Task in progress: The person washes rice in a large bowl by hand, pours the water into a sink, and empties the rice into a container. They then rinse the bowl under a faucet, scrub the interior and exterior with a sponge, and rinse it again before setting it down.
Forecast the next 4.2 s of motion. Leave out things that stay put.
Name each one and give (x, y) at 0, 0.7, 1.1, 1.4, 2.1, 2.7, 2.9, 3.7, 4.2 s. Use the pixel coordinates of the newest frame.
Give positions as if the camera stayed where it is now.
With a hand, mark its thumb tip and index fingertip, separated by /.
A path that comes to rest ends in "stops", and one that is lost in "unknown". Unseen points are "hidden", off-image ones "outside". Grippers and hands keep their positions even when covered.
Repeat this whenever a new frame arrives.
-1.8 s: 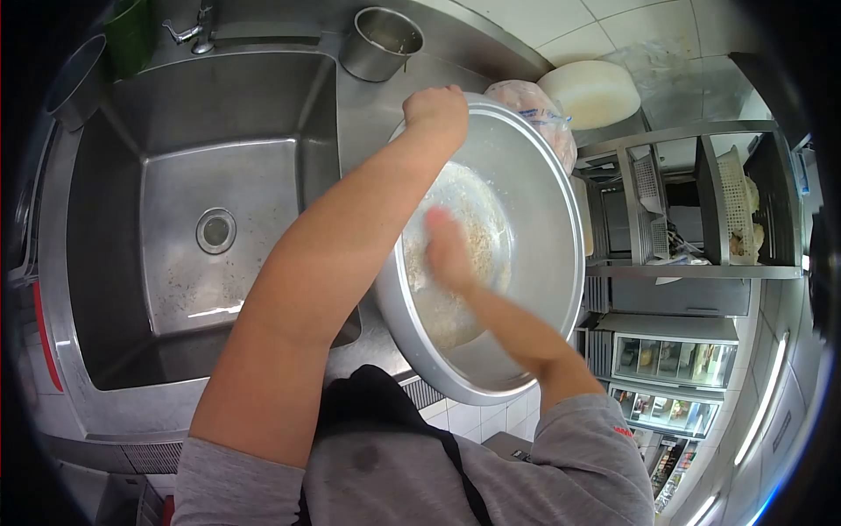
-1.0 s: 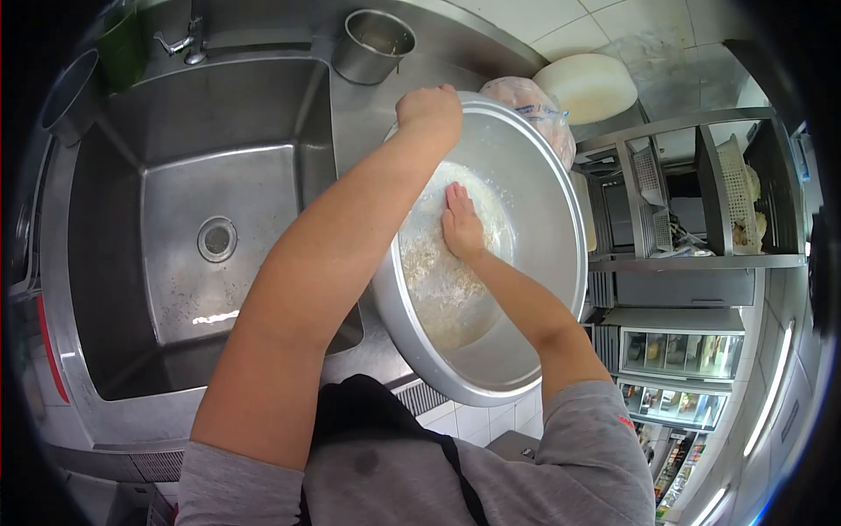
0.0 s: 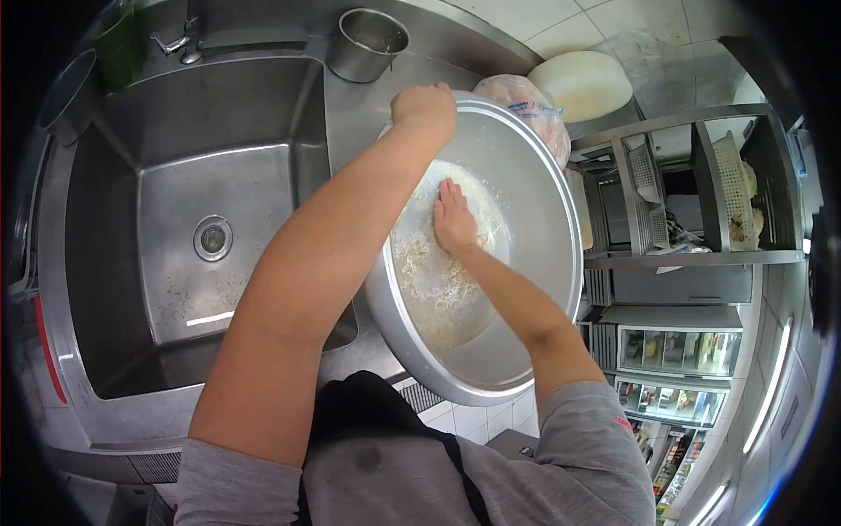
large metal rice pot: (476, 250) (474, 249) (474, 248) (472, 246) (435, 240) stops
left hand: (431, 112)/(432, 101) (431, 111)/(432, 100) (432, 112)/(433, 103) (433, 118)/(431, 99) (360, 113)/(346, 85) (353, 101)/(350, 89) stops
right hand: (442, 209)/(445, 188) (448, 232)/(449, 208) (459, 223)/(465, 195) (461, 227)/(465, 204) (360, 288)/(338, 258) (407, 179)/(409, 156) (398, 227)/(399, 201) (354, 261)/(348, 226) (424, 242)/(419, 213)

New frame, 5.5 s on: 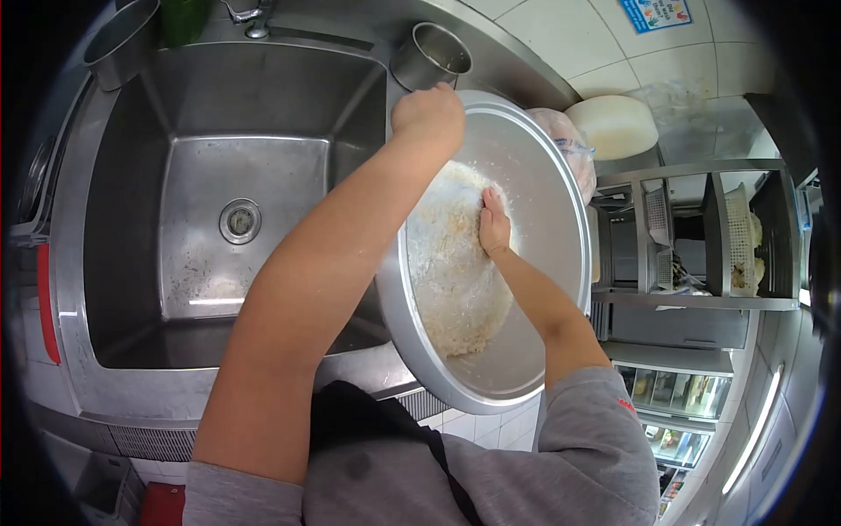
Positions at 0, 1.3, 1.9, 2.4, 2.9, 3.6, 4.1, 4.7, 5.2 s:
large metal rice pot: (482, 252) (517, 266) (517, 261) (514, 257) (515, 258) (518, 262) (513, 266) stops
left hand: (435, 118)/(435, 105) (481, 165)/(468, 113) (465, 152)/(464, 118) (470, 146)/(466, 114) (469, 151)/(466, 118) (468, 154)/(465, 121) (461, 150)/(462, 120) (462, 146)/(465, 111) (465, 146)/(469, 109)
right hand: (485, 214)/(488, 194) (448, 258)/(445, 228) (481, 208)/(486, 190) (459, 227)/(461, 201) (430, 250)/(433, 216) (430, 182)/(455, 162) (409, 285)/(411, 237) (440, 266)/(426, 237) (420, 249)/(422, 243)

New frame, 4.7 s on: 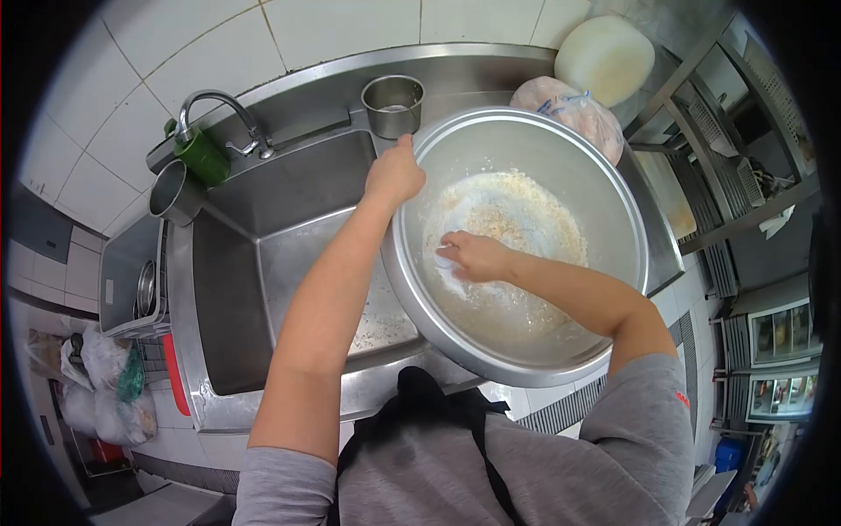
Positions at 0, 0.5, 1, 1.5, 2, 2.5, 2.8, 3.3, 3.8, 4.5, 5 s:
right hand: (459, 271)/(439, 251) (435, 263)/(437, 257) (454, 279)/(441, 259) (494, 254)/(480, 235) (507, 199)/(506, 183) (476, 237)/(472, 217) (502, 204)/(502, 188) (438, 218)/(443, 198) (448, 193)/(459, 178) (457, 193)/(471, 177) (441, 220)/(446, 209)

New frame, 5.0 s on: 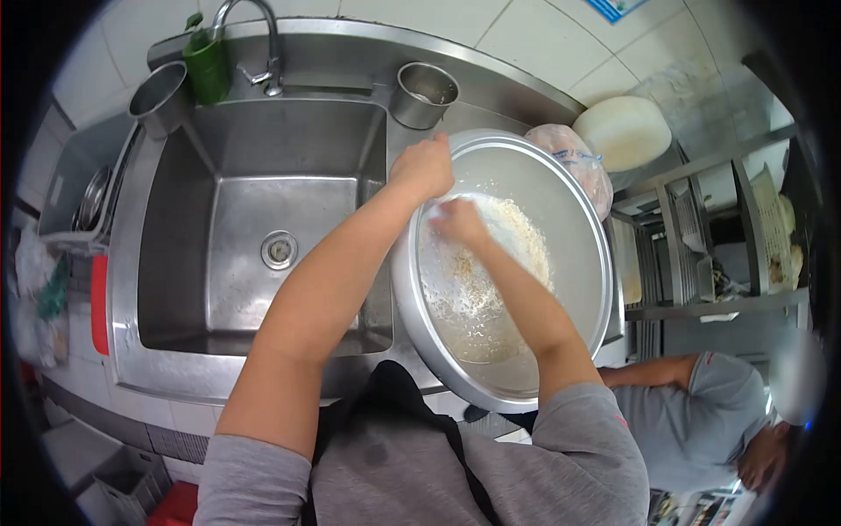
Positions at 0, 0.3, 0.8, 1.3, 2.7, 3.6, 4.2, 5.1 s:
large metal rice pot: (502, 271) (501, 270) (502, 268) (501, 265) (507, 284) (604, 490) outside outside
left hand: (437, 174)/(434, 150) (435, 178)/(433, 151) (438, 176)/(438, 147) (439, 172)/(438, 149) (428, 170)/(428, 150) (687, 490)/(701, 472) (609, 462)/(611, 454) outside
right hand: (433, 225)/(440, 216) (438, 218)/(445, 209) (447, 207)/(453, 205) (454, 251)/(457, 234) (596, 338)/(588, 335) (543, 514)/(544, 500) outside outside

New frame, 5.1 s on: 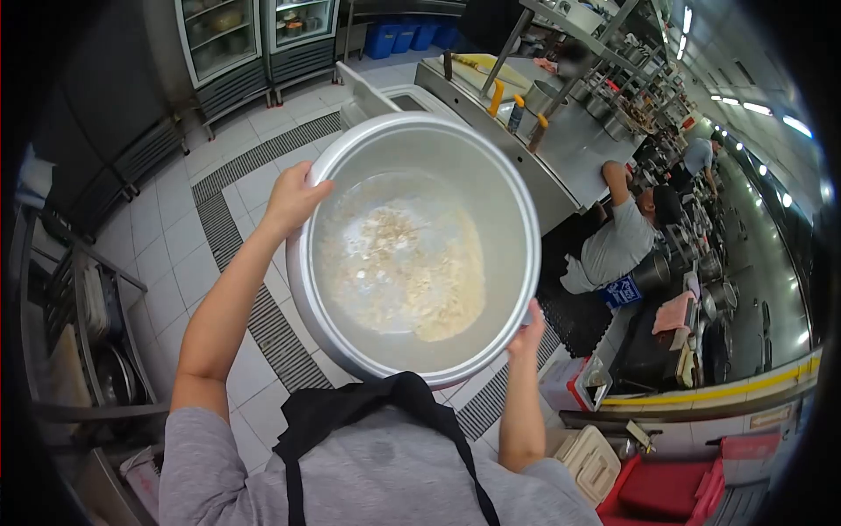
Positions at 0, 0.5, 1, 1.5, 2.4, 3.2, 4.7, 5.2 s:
large metal rice pot: (413, 251) (513, 112) (497, 48) (452, 65) (458, 35) (454, 15) (462, 16) (473, 23)
left hand: (332, 183)/(323, 179) (415, 57)/(412, 68) (399, 28)/(410, 38) (381, 75)/(392, 74) (445, 51)/(432, 37) (515, 28)/(515, 12) (480, 67)/(497, 56) (436, 88)/(439, 77)
right hand: (534, 300)/(520, 292) (631, 124)/(628, 124) (573, 60)/(583, 64) (503, 72)/(512, 77) (509, 40)/(524, 42) (507, 19)/(523, 16) (517, 21)/(532, 19) (525, 28)/(541, 28)

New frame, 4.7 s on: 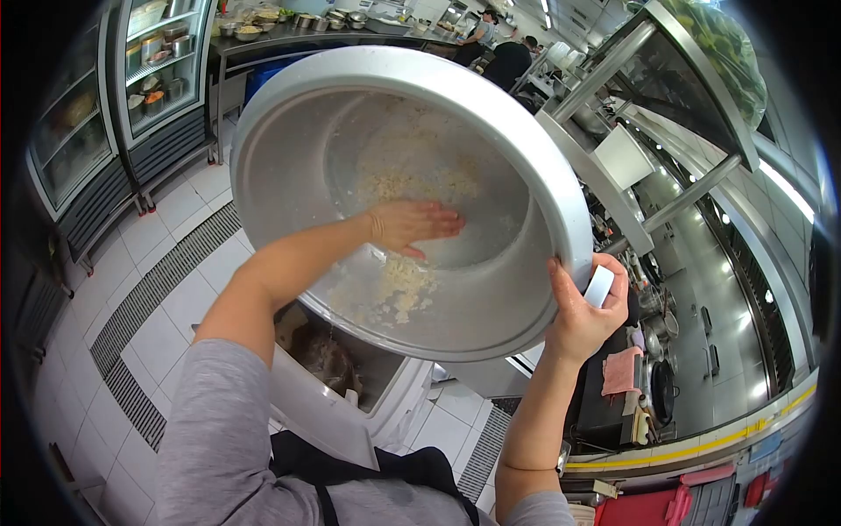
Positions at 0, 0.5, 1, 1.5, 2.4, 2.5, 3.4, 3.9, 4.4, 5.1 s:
large metal rice pot: (413, 204) (436, 221) (401, 218) (427, 199) (423, 217) (423, 216) (437, 244) (540, 296) (602, 475) hidden
left hand: (425, 254)/(456, 231) (351, 293)/(350, 254) (416, 282)/(400, 262) (444, 290)/(456, 283) (396, 335)/(396, 289) (417, 329)/(413, 284) (337, 356)/(335, 353) (321, 314)/(321, 310) (469, 475)/(475, 473) outside
right hand: (556, 263)/(588, 259) (565, 272)/(595, 273) (530, 263)/(569, 258) (564, 260)/(600, 262) (552, 259)/(588, 261) (551, 260)/(587, 262) (537, 267)/(570, 267) (509, 343)/(548, 330) (583, 478)/(610, 480) unknown

